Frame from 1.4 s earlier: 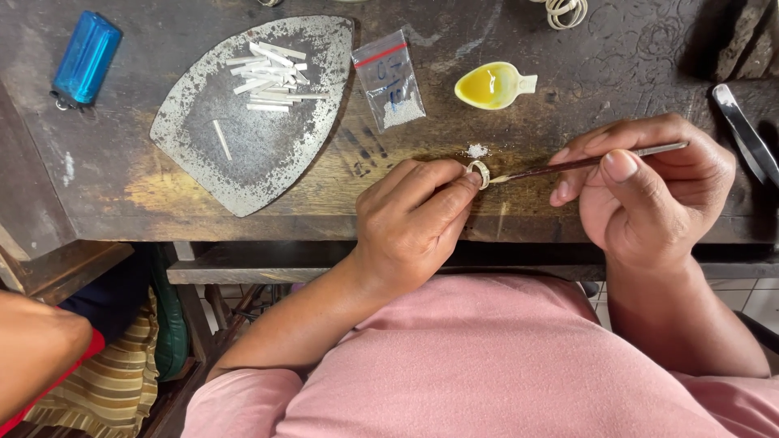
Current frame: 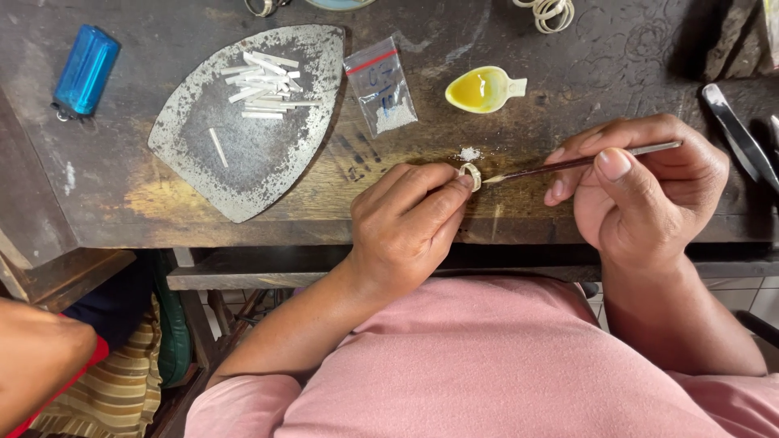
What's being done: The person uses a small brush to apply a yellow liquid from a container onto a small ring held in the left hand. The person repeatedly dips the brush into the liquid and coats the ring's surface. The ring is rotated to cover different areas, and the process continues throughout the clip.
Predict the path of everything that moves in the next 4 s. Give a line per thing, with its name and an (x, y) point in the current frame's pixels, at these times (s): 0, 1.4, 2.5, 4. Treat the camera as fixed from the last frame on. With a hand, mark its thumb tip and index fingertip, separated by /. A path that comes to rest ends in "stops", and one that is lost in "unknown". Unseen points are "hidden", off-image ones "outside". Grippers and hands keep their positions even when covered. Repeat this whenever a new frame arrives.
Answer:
right hand: (603, 152)/(593, 149) (612, 157)/(600, 154) (595, 167)/(589, 155) (596, 167)/(590, 159)

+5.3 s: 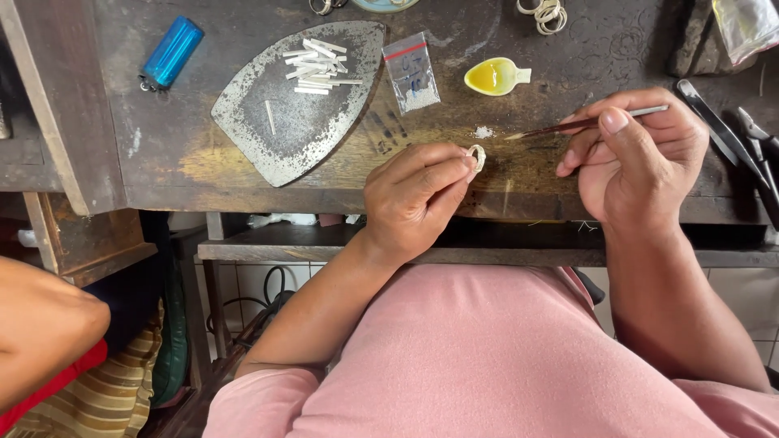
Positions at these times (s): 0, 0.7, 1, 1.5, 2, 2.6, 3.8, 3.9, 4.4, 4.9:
small silver ring: (476, 158) (481, 147) (480, 139) (487, 129) (481, 127) (469, 127) (471, 124) (473, 128) (480, 139) (486, 136)
thin brown-handled brush: (587, 123) (585, 123) (579, 123) (577, 119) (576, 115) (586, 54) (577, 58) (584, 63) (579, 139) (571, 133)
left hand: (473, 165)/(471, 168) (475, 157)/(472, 153) (474, 148)/(470, 144) (480, 138)/(477, 133) (475, 138)/(476, 134) (458, 126)/(465, 113) (462, 129)/(463, 128) (465, 130)/(464, 134) (469, 138)/(462, 151) (474, 134)/(466, 150)
right hand: (603, 111)/(593, 119) (605, 111)/(594, 119) (604, 114)/(593, 114) (600, 111)/(581, 117) (601, 105)/(589, 109) (597, 41)/(591, 52) (586, 52)/(583, 54) (595, 56)/(592, 58) (598, 131)/(591, 133) (585, 130)/(575, 129)

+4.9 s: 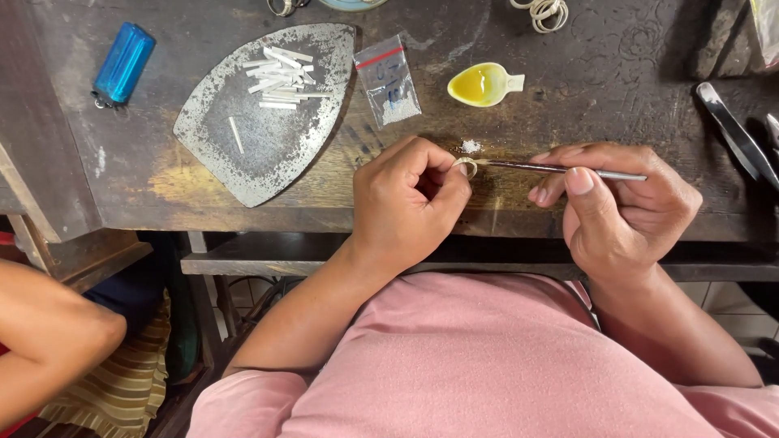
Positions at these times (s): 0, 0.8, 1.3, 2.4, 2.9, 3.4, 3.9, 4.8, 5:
small silver ring: (465, 168) (465, 167) (444, 151) (441, 140) (446, 145) stops
thin brown-handled brush: (561, 169) (562, 172) (619, 109) (565, 82) (556, 151) (545, 155) stops
left hand: (453, 164)/(443, 186) (452, 166)/(443, 183) (433, 145)/(424, 162) (429, 138)/(419, 151) (434, 143)/(424, 156) stops
right hand: (576, 170)/(567, 162) (574, 173)/(570, 162) (645, 102)/(642, 106) (580, 76)/(581, 78) (570, 151)/(570, 147) (553, 158)/(555, 149) (556, 159)/(554, 151) (553, 160)/(551, 149) (560, 162)/(560, 152)

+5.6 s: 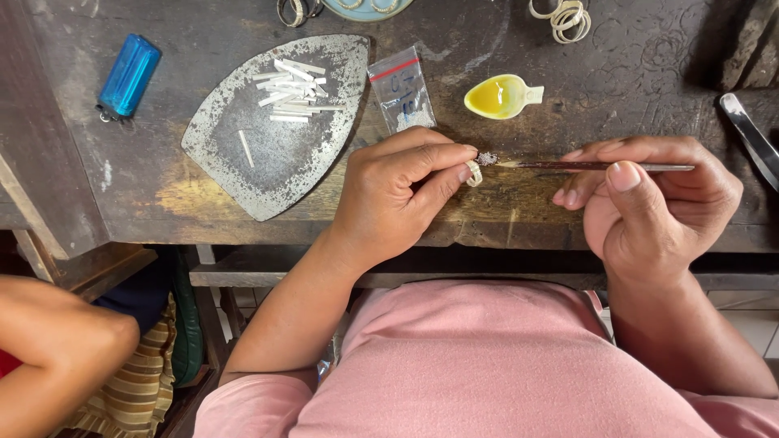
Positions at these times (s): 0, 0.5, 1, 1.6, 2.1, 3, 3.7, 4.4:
thin brown-handled brush: (594, 165) (592, 168) (570, 179) (571, 182) (580, 173) (576, 171) (606, 167) (620, 162)
left hand: (469, 166)/(474, 153) (468, 169)/(474, 156) (470, 171)/(477, 158) (467, 170)/(474, 161) (471, 170)/(477, 159) (466, 175)/(482, 169) (470, 170)/(487, 164) (479, 169)/(486, 160)
right hand: (619, 163)/(612, 157) (620, 165)/(608, 160) (587, 179)/(583, 169) (590, 179)/(584, 172) (605, 174)/(591, 164) (610, 167)/(592, 162) (639, 163)/(619, 157) (672, 146)/(635, 169)

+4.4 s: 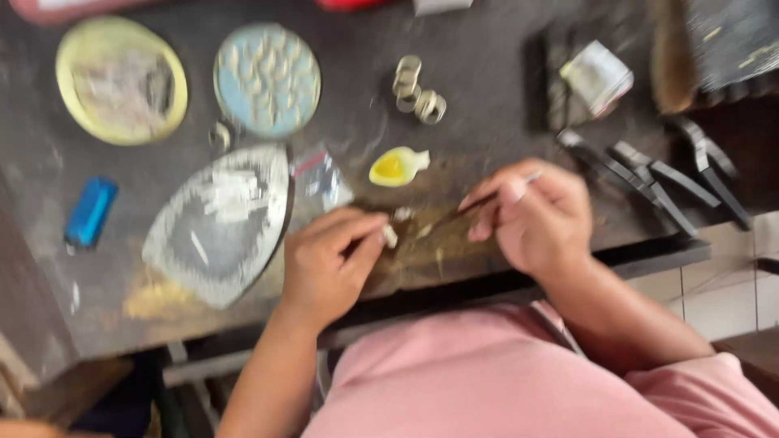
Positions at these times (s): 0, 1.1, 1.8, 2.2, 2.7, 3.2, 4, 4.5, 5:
small silver ring: (389, 235) (378, 235) (375, 232) (371, 225) (375, 226) (376, 229) (376, 229) stops
thin brown-handled brush: (478, 203) (446, 162) (443, 162) (450, 171) (456, 181) (465, 199) (452, 199) stops
left hand: (382, 229)/(385, 221) (374, 229)/(374, 220) (371, 227)/(372, 218) (366, 220)/(366, 211) (368, 222)/(370, 214) (368, 223)/(370, 215) (369, 223)/(371, 216) (374, 227)/(371, 221) (375, 227)/(372, 225)
right hand: (504, 186)/(494, 205) (447, 160)/(448, 157) (446, 158)/(449, 159) (452, 169)/(454, 164) (459, 180)/(462, 175) (470, 194)/(472, 191) (452, 195)/(456, 191) (458, 186)/(455, 190) (452, 191)/(455, 193)

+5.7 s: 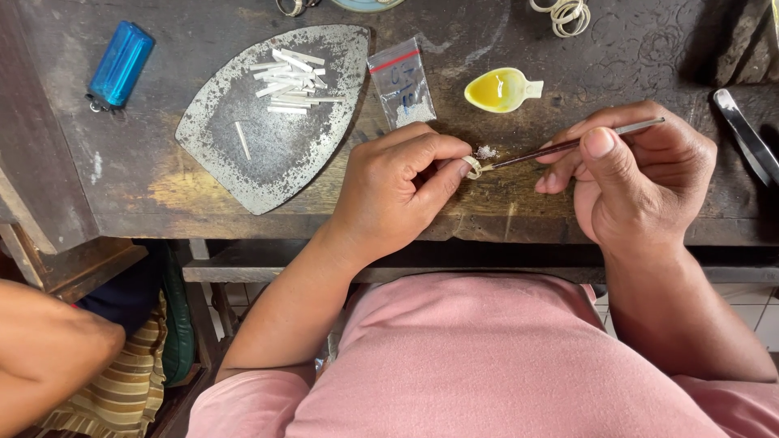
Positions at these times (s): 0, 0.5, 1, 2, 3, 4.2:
right hand: (591, 133)/(577, 138) (591, 134)/(577, 136) (612, 142)/(597, 142) (587, 152)/(581, 138) (587, 152)/(581, 138) (597, 147)/(591, 136)

